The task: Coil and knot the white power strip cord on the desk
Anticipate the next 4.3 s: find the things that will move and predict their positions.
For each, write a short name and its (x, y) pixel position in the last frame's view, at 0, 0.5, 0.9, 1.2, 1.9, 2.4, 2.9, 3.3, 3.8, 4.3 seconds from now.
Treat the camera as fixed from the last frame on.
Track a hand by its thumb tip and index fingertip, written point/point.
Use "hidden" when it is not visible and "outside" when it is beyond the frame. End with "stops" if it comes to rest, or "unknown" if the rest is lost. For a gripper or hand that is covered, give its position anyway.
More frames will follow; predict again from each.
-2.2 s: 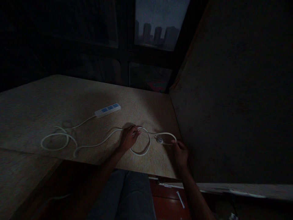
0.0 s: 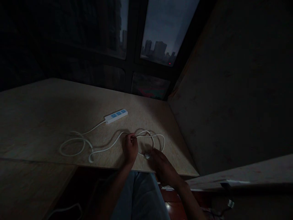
white power strip with cord: (116, 116) (117, 115) (119, 115) (119, 115) (121, 115) (122, 115) (123, 115) (122, 115) (120, 115) (120, 115)
left hand: (134, 137)/(135, 135) (137, 145)/(135, 139) (149, 145)/(146, 138) (146, 141)/(142, 136) (149, 136)/(144, 139) (148, 134)/(143, 138) (153, 125)/(156, 138) (151, 121)/(161, 136) (152, 118)/(161, 133) (142, 124)/(146, 124)
right hand: (157, 165)/(150, 151) (148, 160)/(143, 149) (146, 152)/(147, 142) (159, 147)/(159, 140) (172, 148)/(167, 146) (177, 148)/(171, 144) (163, 148)/(162, 133) (156, 142)/(150, 133) (153, 137)/(153, 132) (167, 120)/(168, 125)

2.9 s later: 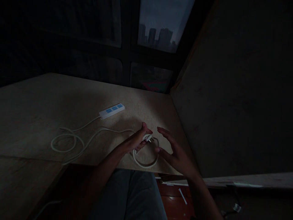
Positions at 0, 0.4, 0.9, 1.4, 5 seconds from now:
left hand: (147, 122)/(152, 136) (145, 117)/(158, 133) (146, 113)/(157, 130) (135, 120)/(140, 120) (153, 138)/(149, 140)
right hand: (157, 148)/(157, 131) (150, 141)/(145, 130) (148, 135)/(148, 129) (163, 116)/(166, 121) (156, 137)/(151, 138)

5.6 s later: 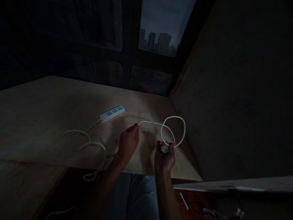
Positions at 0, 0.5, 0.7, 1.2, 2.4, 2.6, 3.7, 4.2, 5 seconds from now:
left hand: (137, 128)/(139, 126) (132, 126)/(134, 125) (135, 125)/(135, 126) (143, 128)/(144, 130) (146, 137)/(146, 142) (156, 143)/(152, 148) (147, 123)/(146, 124) (146, 126)/(142, 127) (151, 124)/(158, 132)
right hand: (173, 143)/(170, 145) (194, 144)/(191, 147) (190, 145)/(187, 148) (163, 146)/(162, 148) (146, 162)/(141, 174) (165, 154)/(162, 159) (166, 134)/(163, 139) (166, 138)/(162, 143) (152, 156)/(147, 134)

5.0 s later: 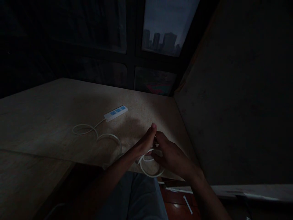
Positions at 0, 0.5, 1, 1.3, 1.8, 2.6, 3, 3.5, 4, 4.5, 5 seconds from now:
white power strip with cord: (116, 112) (115, 112) (115, 112) (115, 113) (115, 112) (111, 112) (110, 112) (112, 110) (113, 110) (108, 111) (102, 111)
left hand: (153, 124)/(160, 132) (152, 124)/(157, 133) (159, 151)/(156, 129) (160, 140)/(156, 127) (158, 130)/(154, 123) (126, 135)/(141, 133) (137, 136)/(135, 142) unknown
right hand: (153, 155)/(149, 134) (155, 149)/(146, 141) (158, 147)/(163, 144) (156, 148)/(155, 136) (155, 143)/(149, 128) (179, 133)/(180, 136) (188, 129)/(187, 131) (201, 135)/(201, 139) unknown

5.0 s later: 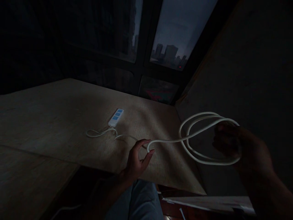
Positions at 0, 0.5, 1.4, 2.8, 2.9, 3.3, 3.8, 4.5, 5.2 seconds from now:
left hand: (151, 151)/(148, 142) (134, 145)/(141, 138) (136, 141)/(140, 143) (139, 149)/(138, 149) (138, 147)/(138, 150) (139, 155)/(139, 155) (144, 157)/(141, 156) (125, 134)/(123, 135) (159, 152)/(153, 151)

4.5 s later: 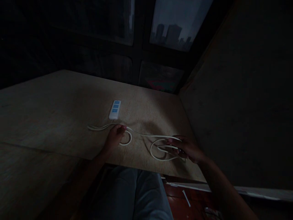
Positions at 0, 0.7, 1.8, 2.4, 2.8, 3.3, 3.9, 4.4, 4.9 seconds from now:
white power strip with cord: (115, 109) (115, 110) (115, 109) (119, 108) (122, 108) (122, 108) (117, 109) (117, 108) (120, 109)
left hand: (126, 126)/(124, 128) (164, 145)/(157, 144) (161, 131)/(157, 138) (163, 135)/(162, 133) (172, 138)/(174, 140) (179, 137)/(172, 133) (152, 129)/(150, 119) (148, 125)/(151, 126) (153, 131)/(147, 136)
right hand: (168, 142)/(168, 146) (174, 144)/(167, 139) (174, 148)/(175, 144) (178, 154)/(177, 152) (176, 156)/(168, 147) (171, 144)/(171, 146) (199, 129)/(200, 140) (207, 139)/(207, 149) (196, 140)/(194, 146)

